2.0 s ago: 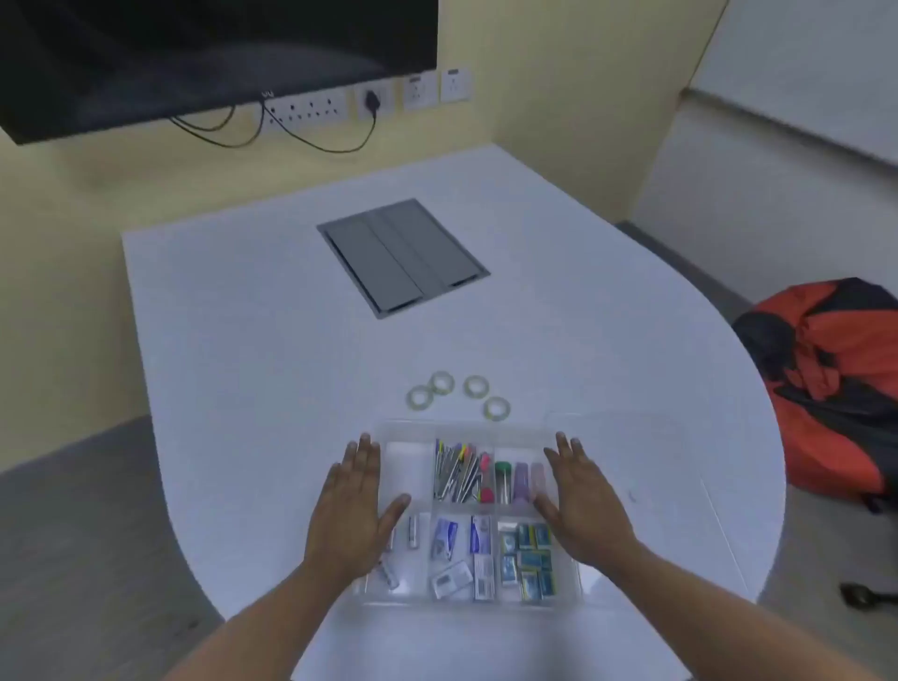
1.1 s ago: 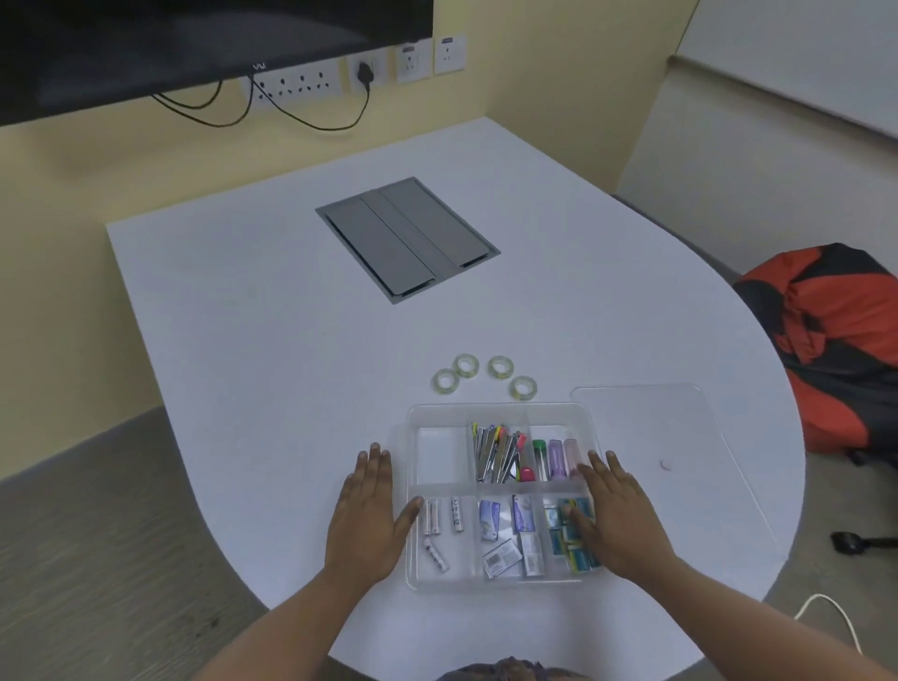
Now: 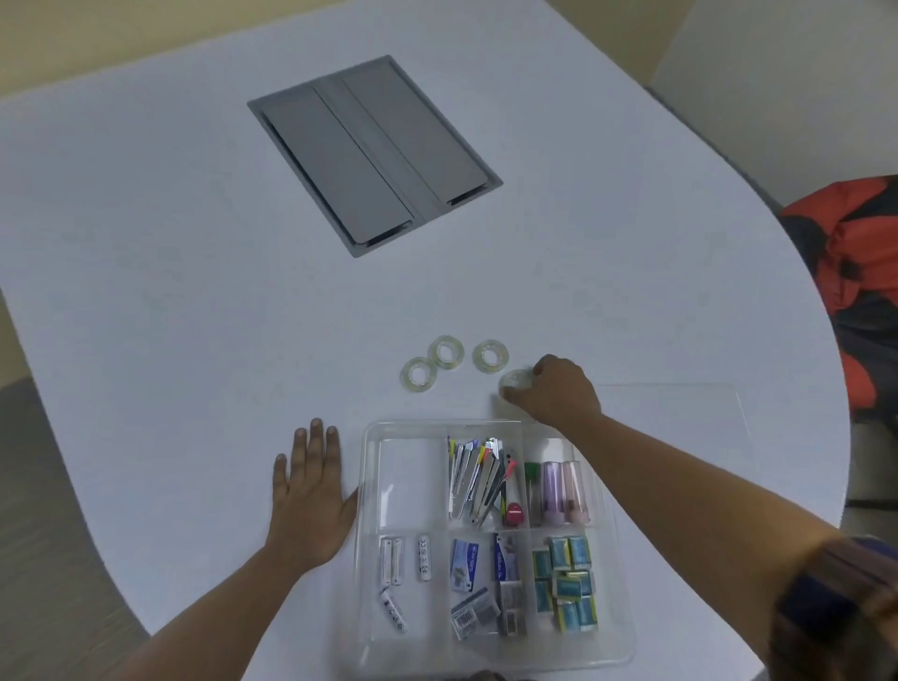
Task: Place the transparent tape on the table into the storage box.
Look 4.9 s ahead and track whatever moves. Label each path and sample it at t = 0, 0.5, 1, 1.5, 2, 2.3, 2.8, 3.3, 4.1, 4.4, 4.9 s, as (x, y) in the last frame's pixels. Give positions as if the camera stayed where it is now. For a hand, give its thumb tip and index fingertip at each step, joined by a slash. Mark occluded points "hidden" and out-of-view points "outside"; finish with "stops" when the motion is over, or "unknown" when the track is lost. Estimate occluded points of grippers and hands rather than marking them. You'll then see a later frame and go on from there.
transparent tape roll: (516, 385) (494, 383) (417, 491) (420, 505) stops
transparent tape roll: (490, 355) (490, 355) (490, 355) (490, 355) (493, 356) (491, 354) (483, 363) (422, 467) (426, 475) stops
left hand: (358, 479)/(327, 434) (361, 481)/(326, 431) (362, 479)/(325, 428) (365, 482)/(323, 427) (364, 484)/(322, 429) (362, 482)/(324, 430) (363, 482)/(326, 429) (365, 483)/(324, 427) (364, 481)/(322, 427) (359, 421)/(367, 388) (437, 386)/(414, 364)
right hand: (502, 391)/(535, 380) (476, 402)/(503, 374) (431, 503)/(404, 471) (415, 490)/(407, 464) (493, 371)/(500, 343) (485, 373)/(494, 333) (471, 381)/(484, 350) (416, 490)/(412, 442) (472, 483)/(478, 436) (482, 476)/(501, 413) (491, 473)/(502, 416)

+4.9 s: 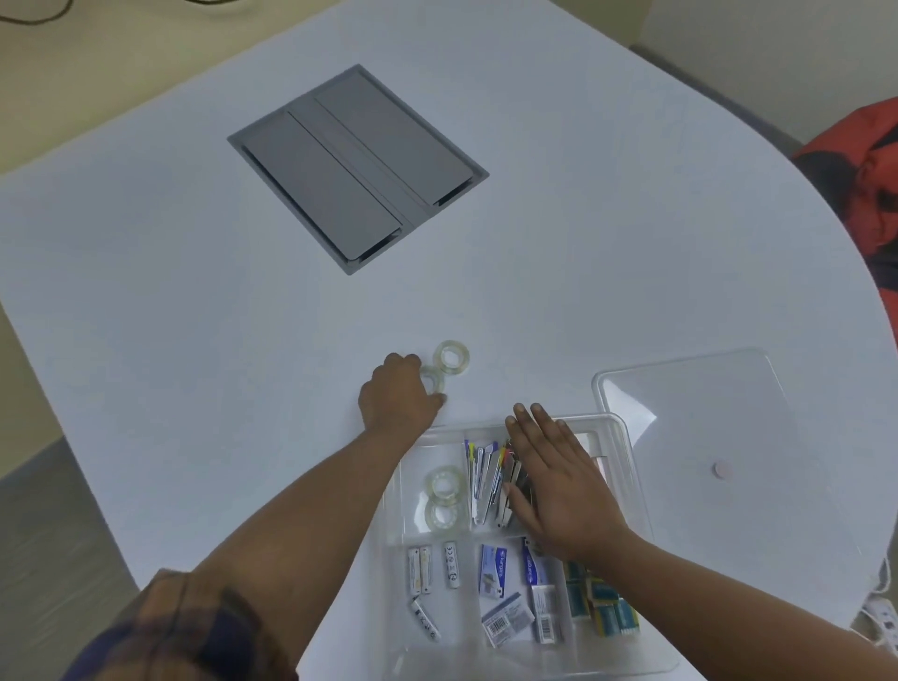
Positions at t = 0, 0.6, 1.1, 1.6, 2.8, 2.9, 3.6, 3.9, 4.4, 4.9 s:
transparent tape roll: (429, 381) (413, 451) (419, 499) (417, 512) stops
transparent tape roll: (450, 357) (450, 357) (450, 357) (450, 357) (457, 360) (458, 360) (421, 453) (425, 462) stops
left hand: (445, 393)/(419, 375) (428, 472)/(413, 430) (441, 513)/(408, 482) (433, 422)/(415, 399) (460, 376)/(458, 330) (459, 372)/(460, 329) (432, 468)/(419, 436) (433, 491)/(421, 478) (398, 466)/(379, 440) (376, 506)/(332, 457)
right hand: (509, 477)/(513, 417) (510, 478)/(513, 416) (510, 477)/(512, 417) (510, 476)/(512, 416) (511, 477)/(512, 416) (512, 477)/(512, 416) (510, 478)/(512, 416) (511, 478)/(512, 415) (510, 481)/(512, 415) (455, 495)/(443, 472)

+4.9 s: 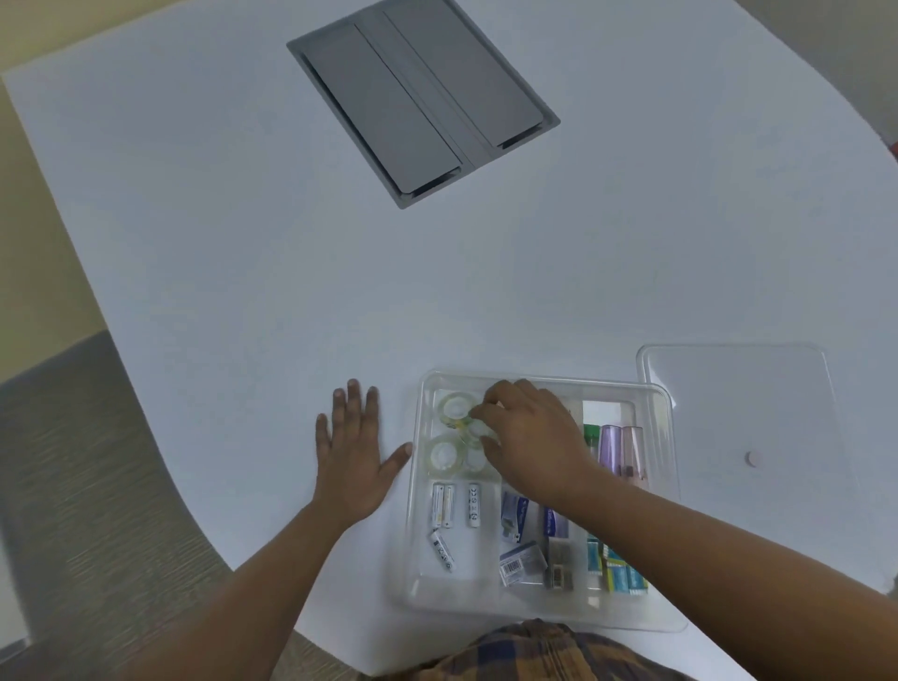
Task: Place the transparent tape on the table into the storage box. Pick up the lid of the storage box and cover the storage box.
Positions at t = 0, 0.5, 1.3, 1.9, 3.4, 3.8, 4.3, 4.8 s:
transparent tape roll: (443, 455) (443, 455) (443, 455) (443, 455) (472, 452) stops
transparent tape roll: (456, 409) (455, 410) (469, 424) (458, 408) stops
left hand: (407, 440)/(368, 388) (409, 443)/(367, 388) (411, 444)/(368, 389) (410, 443)/(368, 389) (410, 444)/(367, 389) (408, 442)/(365, 388) (423, 434)/(394, 384) (667, 614)/(668, 527)
right hand: (489, 441)/(479, 418) (483, 425)/(471, 420) (515, 461)/(502, 459) (495, 429)/(483, 423) (483, 440)/(487, 435) (475, 446)/(480, 430) (639, 496)/(665, 446) (693, 600)/(700, 582)

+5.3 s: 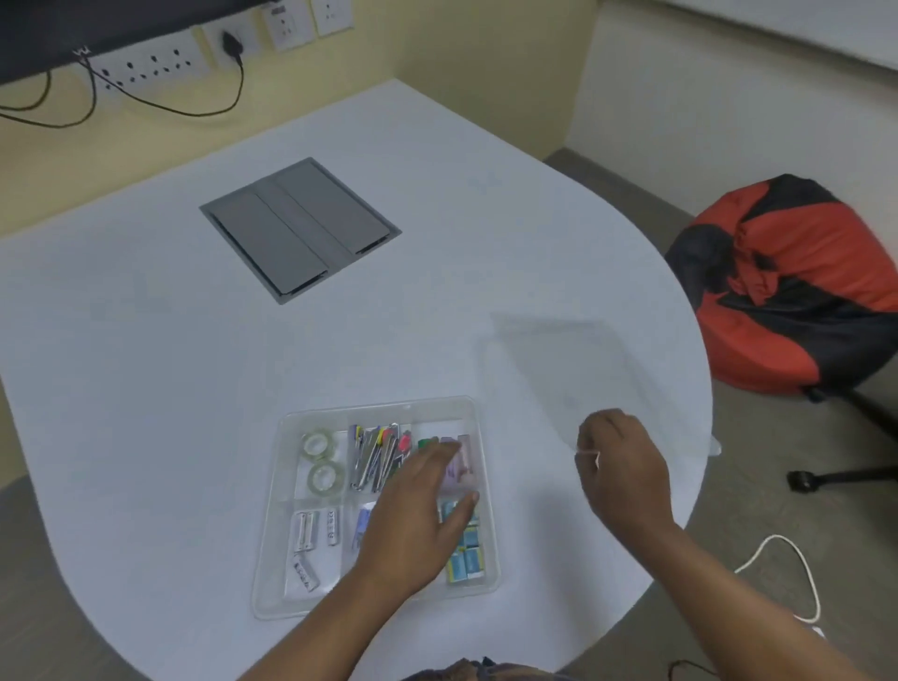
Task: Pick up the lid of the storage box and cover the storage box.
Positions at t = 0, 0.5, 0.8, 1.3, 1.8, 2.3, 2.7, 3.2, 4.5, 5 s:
clear plastic lid with red dot: (595, 389) (508, 313) (429, 367) (402, 472) (399, 491) (401, 487) (405, 487) (404, 490) (399, 478) (402, 480)
left hand: (474, 489)/(461, 437) (385, 385)/(344, 345) (290, 397)/(275, 374) (247, 508)/(255, 508) (253, 525)/(243, 551) (263, 524)/(246, 549) (285, 528)/(259, 469) (295, 546)/(283, 436) (295, 604)/(296, 476) (340, 483)/(297, 419)
right hand: (595, 455)/(587, 445) (643, 286)/(683, 270) (577, 285)/(603, 258) (431, 437)/(482, 384) (430, 464)/(478, 412) (437, 472)/(478, 412) (440, 487)/(470, 401) (457, 498)/(468, 396) (465, 573)/(452, 444) (418, 472)/(459, 386)

